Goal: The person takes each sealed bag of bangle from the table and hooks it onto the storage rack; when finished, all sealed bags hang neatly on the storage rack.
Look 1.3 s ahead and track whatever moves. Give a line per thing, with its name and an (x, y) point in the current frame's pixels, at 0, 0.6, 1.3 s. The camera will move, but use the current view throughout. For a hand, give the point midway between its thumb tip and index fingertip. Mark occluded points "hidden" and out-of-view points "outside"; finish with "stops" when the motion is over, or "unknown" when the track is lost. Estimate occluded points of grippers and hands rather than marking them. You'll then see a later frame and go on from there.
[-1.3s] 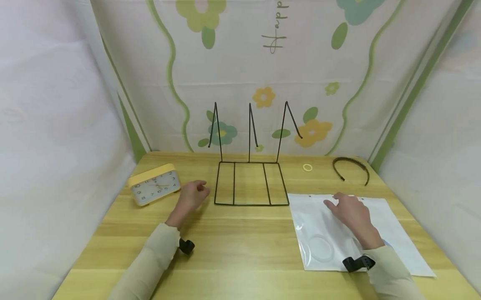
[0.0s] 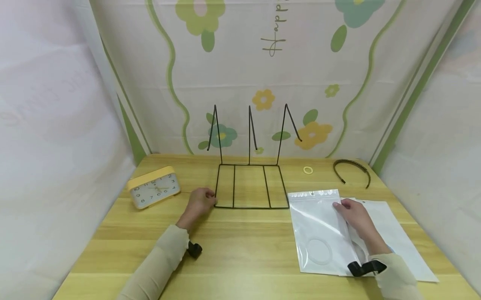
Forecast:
sealed bag with white bangle: (321, 232) (317, 224) (284, 208)
right hand: (339, 205) (333, 193) (307, 177)

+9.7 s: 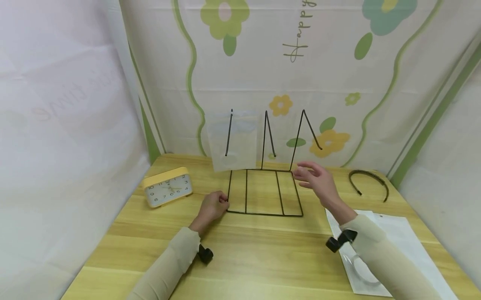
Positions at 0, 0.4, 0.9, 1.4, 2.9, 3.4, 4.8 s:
sealed bag with brownish bangle: (364, 252) (364, 252) (364, 252) (364, 252) (365, 250) (365, 247) (332, 238)
right hand: (300, 167) (333, 187) (372, 207) (374, 220) (380, 220) (390, 215) (356, 206)

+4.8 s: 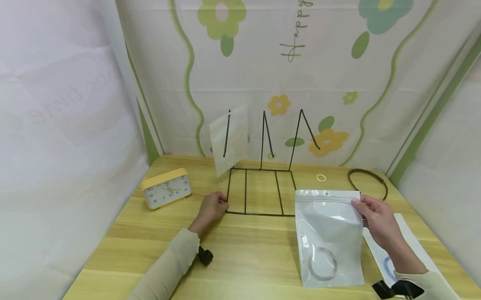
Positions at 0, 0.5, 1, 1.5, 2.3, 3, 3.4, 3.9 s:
sealed bag with brownish bangle: (329, 238) (309, 225) (294, 200) (284, 197) (274, 190) (272, 184) (271, 178) (269, 167)
right hand: (355, 205) (335, 194) (322, 181) (314, 169) (302, 162) (299, 157) (298, 152) (294, 142)

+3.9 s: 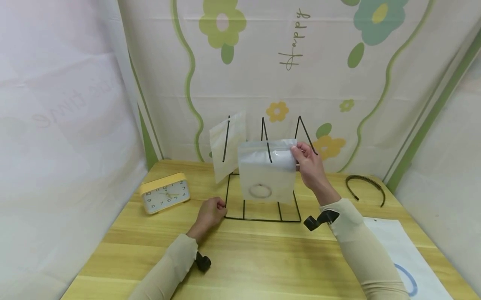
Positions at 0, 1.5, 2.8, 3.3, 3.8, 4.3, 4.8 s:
sealed bag with brownish bangle: (268, 172) (264, 154) (264, 148) stops
right hand: (292, 147) (285, 129) (284, 123) (286, 124) (290, 134) (305, 162) (333, 189)

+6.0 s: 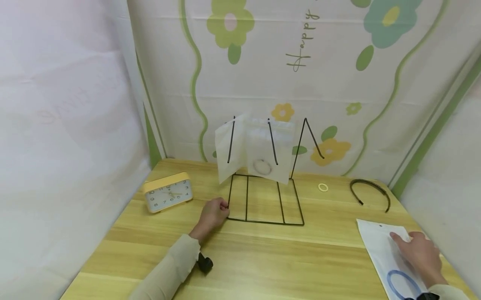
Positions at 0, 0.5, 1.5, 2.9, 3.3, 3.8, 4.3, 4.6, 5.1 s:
sealed bag with blue bangle: (402, 262) (402, 262) (401, 262) (399, 252) (380, 243) (361, 235) (349, 227) (340, 215) (329, 209)
right hand: (407, 237) (406, 245) (423, 234) (437, 228) (417, 224) (397, 218) (381, 208) (371, 202) (363, 192)

